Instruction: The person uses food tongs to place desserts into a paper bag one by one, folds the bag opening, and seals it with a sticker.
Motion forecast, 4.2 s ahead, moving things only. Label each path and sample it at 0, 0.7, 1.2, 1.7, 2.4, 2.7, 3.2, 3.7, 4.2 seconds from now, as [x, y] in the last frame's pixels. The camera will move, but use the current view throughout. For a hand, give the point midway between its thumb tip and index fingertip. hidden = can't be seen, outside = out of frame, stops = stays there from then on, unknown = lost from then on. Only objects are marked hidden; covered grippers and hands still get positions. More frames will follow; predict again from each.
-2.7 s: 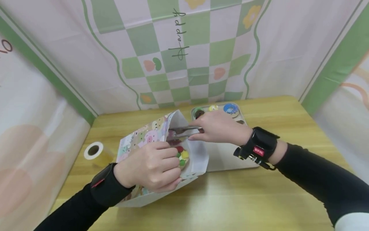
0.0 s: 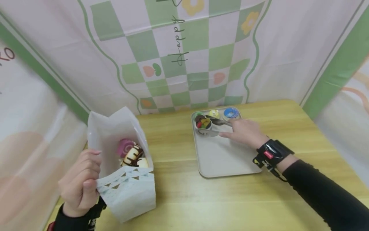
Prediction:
white paper bag with cartoon print: [122, 167] [153, 160] [158, 162] [160, 163] [162, 162] stops
metal food tongs: [219, 127] [217, 128] [222, 125] [227, 123] [224, 115] [219, 122] [210, 133] [201, 141] [189, 144]
chocolate cupcake with fruit topping: [203, 123] [204, 123] [209, 120] [210, 119] [205, 111] [197, 118] [188, 136] [182, 144] hidden
left hand: [101, 180] [141, 179] [156, 180] [169, 177] [180, 175] [184, 174] [189, 175] [192, 175] [193, 175]
right hand: [231, 128] [228, 129] [234, 126] [238, 124] [240, 118] [234, 123] [227, 135] [217, 143] [204, 149]

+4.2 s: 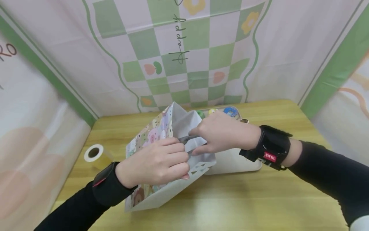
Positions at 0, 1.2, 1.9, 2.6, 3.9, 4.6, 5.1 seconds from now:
metal food tongs: [189, 141] [205, 134] [242, 107] [244, 113] [245, 114] [232, 109] [211, 126]
chocolate cupcake with fruit topping: hidden hidden hidden [167, 166] [158, 165] [162, 164] [166, 163]
blue frosted donut: [231, 113] [231, 113] [231, 113] [231, 113] [235, 112] [221, 105] [197, 128]
left hand: [193, 171] [185, 172] [181, 182] [174, 183] [162, 181] [170, 179] [177, 183]
right hand: [204, 147] [220, 135] [255, 109] [256, 113] [255, 115] [246, 111] [226, 131]

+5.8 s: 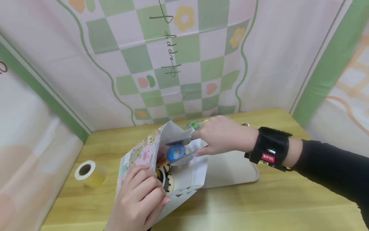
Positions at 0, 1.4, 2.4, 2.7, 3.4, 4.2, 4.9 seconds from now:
metal food tongs: [190, 145] [198, 129] [219, 110] [218, 113] [217, 122] [217, 125] [218, 127]
chocolate cupcake with fruit topping: [160, 176] [162, 178] [157, 179] [155, 178] [155, 179] [156, 179] [151, 178]
blue frosted donut: [177, 153] [181, 162] [176, 163] [175, 162] [176, 162] [177, 166] [173, 164]
left hand: [174, 198] [174, 196] [166, 196] [165, 196] [164, 196] [166, 199] [160, 195]
right hand: [206, 148] [213, 128] [230, 111] [230, 115] [229, 122] [229, 131] [230, 129]

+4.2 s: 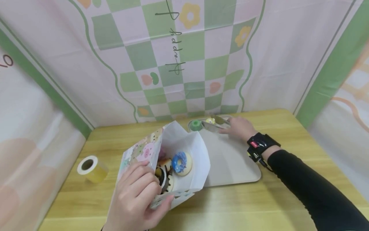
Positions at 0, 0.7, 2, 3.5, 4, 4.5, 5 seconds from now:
metal food tongs: [220, 124] [221, 126] [225, 117] [183, 139] [176, 141] [172, 142] [183, 143]
small yellow pastry: [210, 122] [211, 123] [205, 116] [167, 143] [164, 145] stops
left hand: [171, 196] [165, 192] [164, 189] [167, 190] stops
right hand: [232, 131] [233, 128] [239, 121] [195, 140] [190, 144] [187, 147] [194, 143]

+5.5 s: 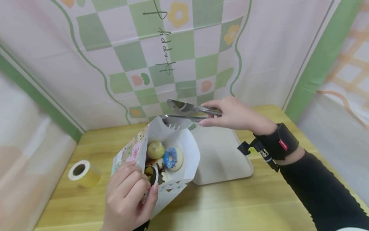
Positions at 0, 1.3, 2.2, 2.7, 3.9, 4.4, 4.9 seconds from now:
metal food tongs: [193, 114] [195, 120] [197, 125] [198, 125] [206, 112] [204, 109] [195, 118]
small green pastry: [191, 126] [191, 126] [188, 122] [190, 120] [192, 107] [182, 102] [157, 107]
right hand: [208, 117] [207, 122] [208, 130] [210, 128] [218, 116] [216, 112] [212, 121]

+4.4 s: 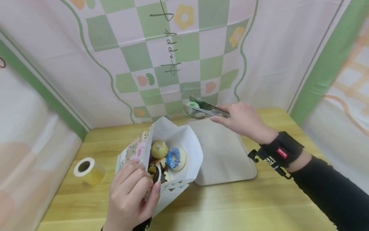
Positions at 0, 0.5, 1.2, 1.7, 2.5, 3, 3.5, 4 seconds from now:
metal food tongs: [209, 110] [200, 119] [190, 149] [185, 156] [182, 154] [199, 135] [231, 114] [253, 118]
chocolate cupcake with fruit topping: [154, 172] [153, 173] [153, 173] [155, 173] [153, 173] [151, 174] [150, 174] [145, 168]
small green pastry: [193, 107] [181, 117] [171, 152] [169, 162] [167, 164] [167, 166] [165, 166] [164, 159]
left hand: [160, 189] [158, 189] [159, 190] [160, 191] [158, 190] [157, 189] [155, 188] [144, 178]
right hand: [221, 113] [216, 122] [203, 150] [201, 157] [195, 154] [212, 137] [243, 123] [264, 129]

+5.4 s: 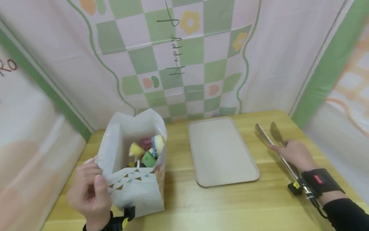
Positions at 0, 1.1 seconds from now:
white paper bag with cartoon print: [133, 164] [119, 168]
chocolate cupcake with fruit topping: [135, 165] [123, 170]
small green pastry: [149, 158] [134, 162]
left hand: [108, 179] [104, 189]
right hand: [282, 147] [216, 115]

